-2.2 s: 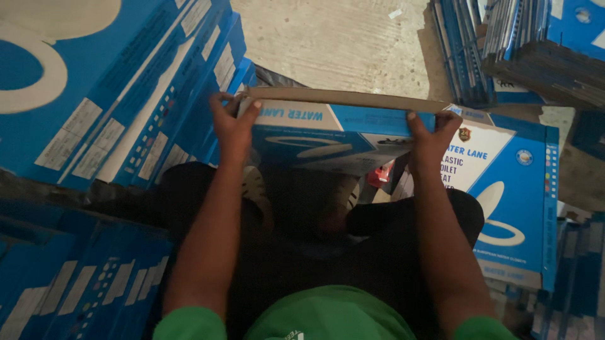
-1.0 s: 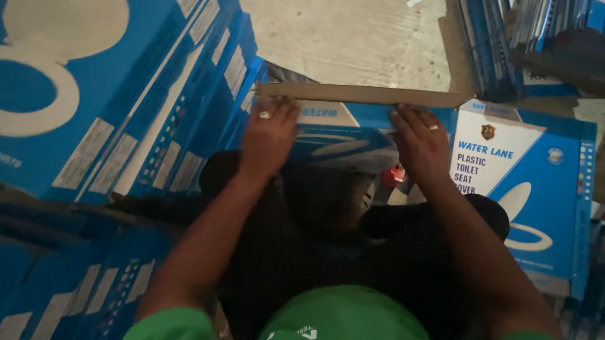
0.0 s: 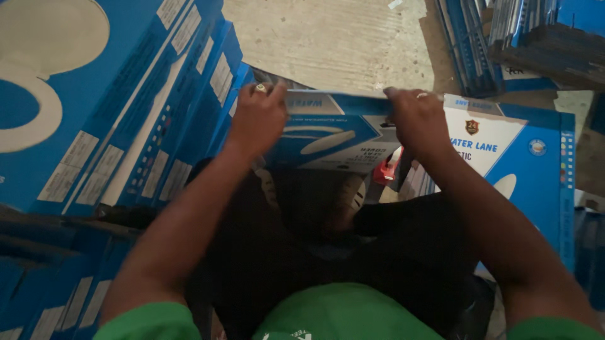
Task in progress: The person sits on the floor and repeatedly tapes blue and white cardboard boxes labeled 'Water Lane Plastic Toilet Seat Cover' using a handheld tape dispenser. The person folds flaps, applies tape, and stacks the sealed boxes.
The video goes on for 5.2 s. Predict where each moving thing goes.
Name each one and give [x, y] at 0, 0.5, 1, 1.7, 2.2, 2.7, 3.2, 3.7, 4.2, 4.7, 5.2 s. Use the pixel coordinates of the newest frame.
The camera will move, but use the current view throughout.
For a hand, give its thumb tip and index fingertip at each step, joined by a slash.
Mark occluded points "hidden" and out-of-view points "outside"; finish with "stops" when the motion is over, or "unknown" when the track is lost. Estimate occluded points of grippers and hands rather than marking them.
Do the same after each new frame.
blue and white cardboard box: [333, 127] [342, 133] [341, 133] [337, 135] [336, 132] [334, 131] [333, 134] [334, 128] [342, 119] [345, 118] [347, 121]
left hand: [285, 113]/[278, 108] [310, 136]/[307, 100] [333, 145]/[335, 105] [349, 147]/[372, 107] [349, 142]/[373, 104] [352, 139]/[371, 100] [350, 137]/[372, 107] [345, 128]/[363, 98] [347, 116]/[364, 85] [350, 123]/[364, 95] [351, 121]/[366, 97]
right hand: [398, 114]/[388, 96] [362, 140]/[375, 113] [356, 139]/[361, 103] [442, 103]/[436, 107] [426, 118]/[427, 86] [391, 137]/[393, 98] [384, 138]/[386, 99] [485, 147]/[492, 140] [427, 203]/[425, 200] [403, 175]/[402, 177] [394, 170]/[394, 174]

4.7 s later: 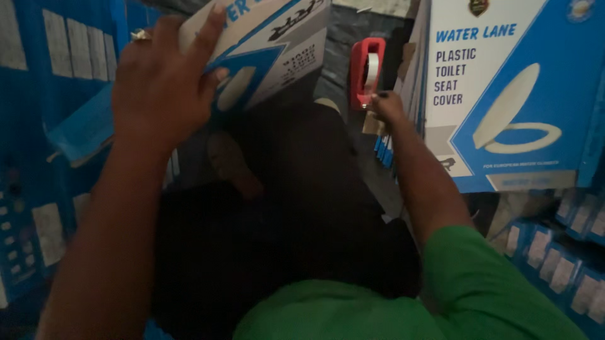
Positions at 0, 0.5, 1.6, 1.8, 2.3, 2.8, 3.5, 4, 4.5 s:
blue and white cardboard box: [203, 71] [207, 76] [204, 77] [207, 76] [207, 69] [198, 79] [198, 96] [188, 105] [195, 106]
strip of clear tape: hidden [360, 91] [355, 89] [354, 90] [355, 110] [351, 113] [355, 23] [320, 24] [316, 30]
left hand: [221, 73]/[213, 14] [222, 70]/[218, 18] [214, 66]/[207, 39] [213, 67]/[205, 41] [205, 69]/[194, 57] [199, 81]/[187, 62] [222, 91]/[232, 37] [241, 71]/[252, 43] [249, 80]/[264, 40]
right hand: [373, 95]/[374, 97] [360, 92]/[362, 96] [358, 91]/[357, 94] [357, 93]/[354, 95] [359, 114]/[357, 112] [346, 117]/[348, 117] [368, 20]/[364, 18] [324, 28]/[330, 35] [319, 35]/[320, 37]

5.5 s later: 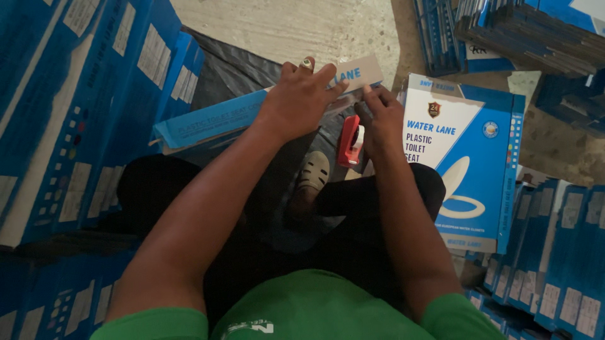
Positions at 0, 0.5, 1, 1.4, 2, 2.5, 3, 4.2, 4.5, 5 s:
blue and white cardboard box: [274, 111] [275, 110] [274, 111] [277, 105] [273, 106] [270, 105] [280, 105] [316, 98] [313, 99] [306, 102]
left hand: [326, 100]/[343, 81] [335, 102]/[343, 83] [324, 102]/[346, 85] [325, 101]/[347, 85] [334, 102]/[342, 84] [267, 119]/[293, 86] [276, 108]/[285, 83] [286, 117]/[286, 100] [289, 122]/[289, 103] [288, 122]/[287, 104]
right hand: [367, 88]/[363, 92] [360, 91]/[361, 97] [359, 109]/[376, 86] [367, 100]/[377, 51] [373, 63]/[372, 47] [368, 63]/[374, 42] [300, 106]/[289, 69] [349, 171]/[358, 169] [351, 164]/[352, 166] [354, 159]/[359, 163]

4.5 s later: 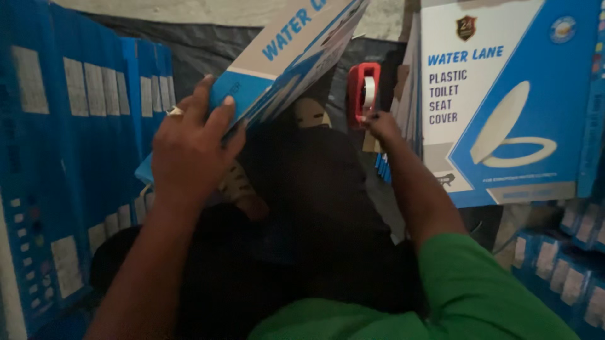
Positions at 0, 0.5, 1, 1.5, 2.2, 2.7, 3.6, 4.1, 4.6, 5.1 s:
blue and white cardboard box: [260, 80] [255, 87] [247, 83] [236, 86] [245, 89] [238, 101] [244, 97] [256, 84] [251, 110] [247, 98]
strip of clear tape: [367, 110] [368, 106] [368, 107] [358, 134] [335, 122] [286, 95] [258, 79] hidden hidden hidden
left hand: [240, 126]/[227, 101] [242, 123]/[228, 100] [240, 117]/[223, 104] [229, 116]/[215, 99] [235, 127]/[221, 105] [225, 130]/[225, 114] [223, 132]/[220, 115] [233, 130]/[226, 121] [228, 135]/[230, 115] [209, 153]/[221, 113]
right hand: [363, 119]/[365, 120] [366, 112]/[373, 114] [371, 114]/[371, 114] [356, 137]/[362, 137] [371, 113]/[370, 114] [296, 98]/[292, 100] [256, 85]/[268, 88] [286, 92]/[299, 83] [259, 106]/[254, 34] [235, 32]/[265, 25]

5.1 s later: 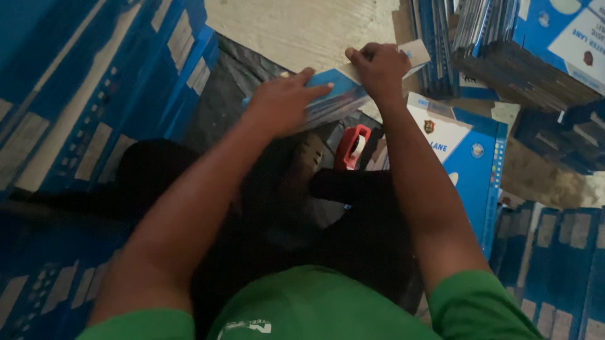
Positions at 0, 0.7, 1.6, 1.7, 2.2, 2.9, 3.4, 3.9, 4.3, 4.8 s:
blue and white cardboard box: [338, 90] [333, 102] [354, 91] [352, 91] [348, 79] [341, 77] [344, 82] [349, 98] [351, 101] [352, 106]
left hand: [303, 108]/[331, 86] [278, 127]/[279, 103] [281, 121]/[266, 95] [280, 120]/[264, 92] [280, 116]/[258, 80] [275, 106]/[261, 75] [273, 109]/[269, 80] [276, 124]/[273, 90] [271, 115]/[297, 87] [279, 131]/[282, 109]
right hand: [349, 52]/[361, 59] [317, 108]/[303, 82] [427, 142]/[431, 136] [368, 133]/[376, 113] [288, 115]/[271, 96] [281, 108]/[274, 88] [272, 115]/[267, 101] [289, 129]/[277, 115] [296, 120]/[298, 114] [318, 111]/[316, 103]

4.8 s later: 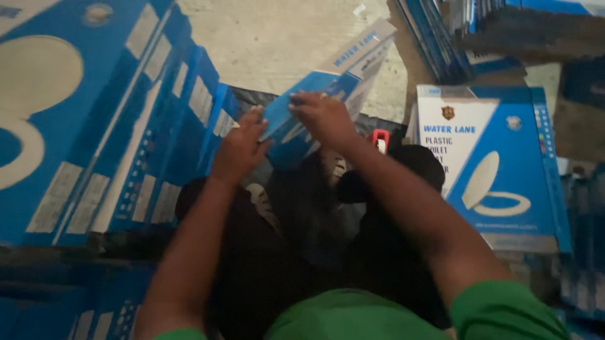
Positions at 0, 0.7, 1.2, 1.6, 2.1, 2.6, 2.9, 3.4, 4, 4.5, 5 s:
blue and white cardboard box: [323, 99] [327, 96] [324, 98] [325, 100] [320, 95] [317, 100] [317, 96] [314, 81] [309, 89] stops
strip of clear tape: hidden hidden [385, 157] [385, 158] [384, 154] [381, 176] [379, 171] [353, 156] [290, 119] [285, 119] [284, 121]
left hand: [269, 141]/[265, 122] [279, 136]/[271, 129] [284, 138]/[278, 127] [286, 140]/[279, 133] [283, 138]/[278, 123] [277, 136]/[271, 127] [277, 133]/[273, 124] [278, 134]/[268, 130] [271, 141]/[266, 137] [272, 140]/[268, 136] [270, 139]/[277, 120]
right hand: [296, 114]/[292, 107] [389, 166]/[389, 168] [385, 162]/[388, 163] [384, 161]/[387, 162] [385, 158]/[386, 156] [378, 177]/[379, 178] [379, 171]/[376, 173] [416, 132]/[413, 138] [297, 121]/[298, 128] [292, 121]/[293, 127] [291, 124]/[292, 132]

